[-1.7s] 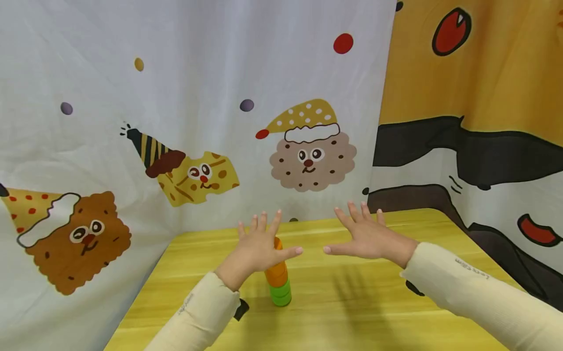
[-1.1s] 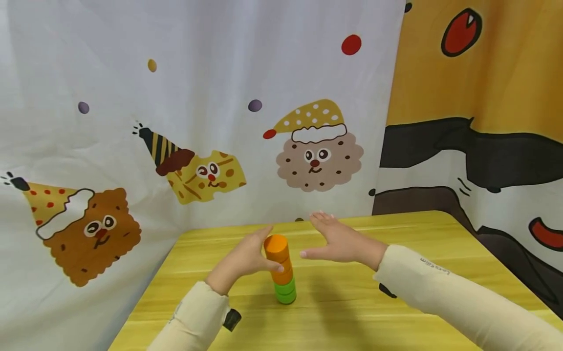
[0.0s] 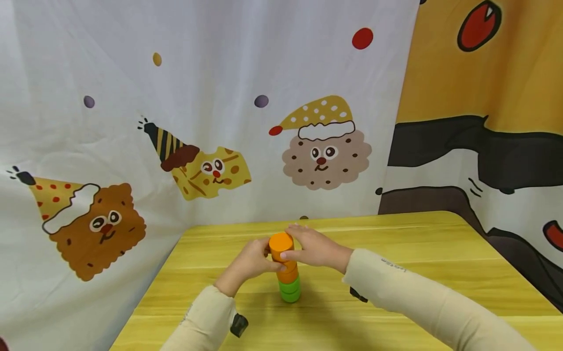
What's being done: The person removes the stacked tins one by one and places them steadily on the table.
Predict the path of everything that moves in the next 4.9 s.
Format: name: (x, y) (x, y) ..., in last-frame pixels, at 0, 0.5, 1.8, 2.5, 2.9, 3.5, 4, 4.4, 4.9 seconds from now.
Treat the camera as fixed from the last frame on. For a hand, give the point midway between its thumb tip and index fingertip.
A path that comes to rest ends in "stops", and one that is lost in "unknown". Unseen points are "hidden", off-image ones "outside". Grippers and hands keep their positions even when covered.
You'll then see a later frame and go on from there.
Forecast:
orange round tin: (281, 246) (282, 246) (299, 238) (308, 253) (311, 262) (315, 276) (315, 283) stops
right hand: (283, 244) (281, 247) (299, 236) (307, 253) (310, 263) (315, 278) (316, 285) stops

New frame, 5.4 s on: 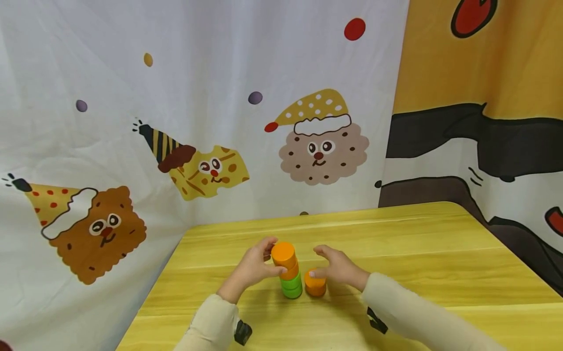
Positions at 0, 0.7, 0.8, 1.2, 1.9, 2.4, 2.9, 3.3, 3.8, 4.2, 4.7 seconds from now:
orange round tin: (283, 254) (283, 255) (283, 256) (282, 255) (283, 255) (288, 247) (298, 246) (308, 249) (325, 256) (331, 260) (334, 267)
right hand: (312, 263) (287, 253) (286, 252) (284, 252) (284, 253) (291, 247) (300, 245) (311, 247) (328, 255) (334, 259) (338, 267)

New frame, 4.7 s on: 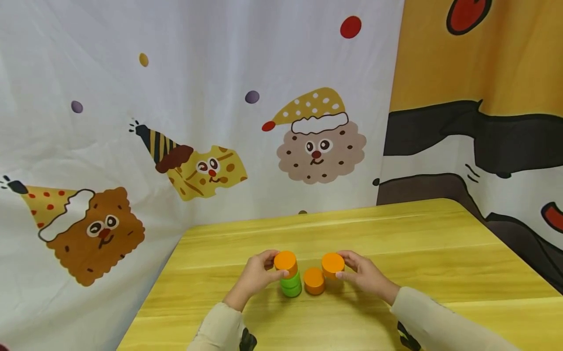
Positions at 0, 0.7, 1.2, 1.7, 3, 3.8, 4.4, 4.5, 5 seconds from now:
orange round tin: (333, 265) (337, 273) (337, 276) (338, 277) stops
right hand: (337, 265) (339, 273) (339, 276) (340, 278) (298, 254) (287, 259) stops

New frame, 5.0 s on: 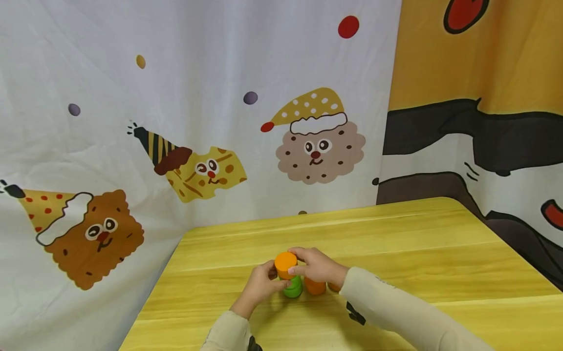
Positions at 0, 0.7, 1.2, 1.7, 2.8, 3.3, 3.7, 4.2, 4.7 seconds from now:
orange round tin: (286, 265) (289, 257) (303, 256) (320, 252) (356, 258) (361, 264) (361, 268) (362, 271) (363, 273)
right hand: (287, 263) (290, 255) (303, 253) (321, 252) (359, 257) (364, 264) (364, 268) (364, 270) (365, 273)

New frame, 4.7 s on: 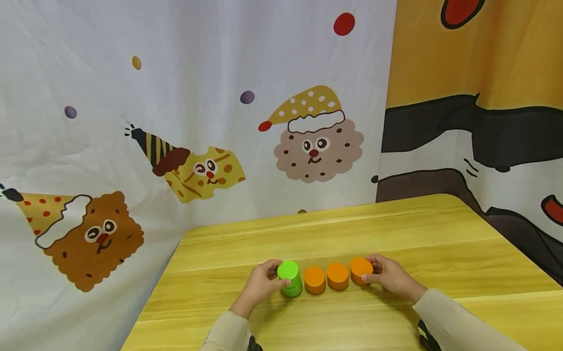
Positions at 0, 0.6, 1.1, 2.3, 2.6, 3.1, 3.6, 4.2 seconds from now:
green round tin: (289, 273) (289, 273) (289, 273) (288, 272) (288, 272) (288, 273) (287, 268) (293, 262)
right hand: (364, 271) (367, 256) (333, 244) (288, 274) (287, 275) (288, 275) (287, 268) (293, 262)

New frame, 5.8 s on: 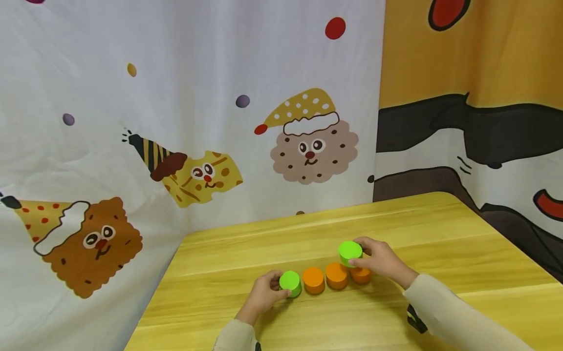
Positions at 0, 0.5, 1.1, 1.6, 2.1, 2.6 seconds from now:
green round tin: (350, 253) (366, 254) (383, 255) (386, 264) stops
right hand: (351, 253) (367, 252) (385, 254) (388, 265) stops

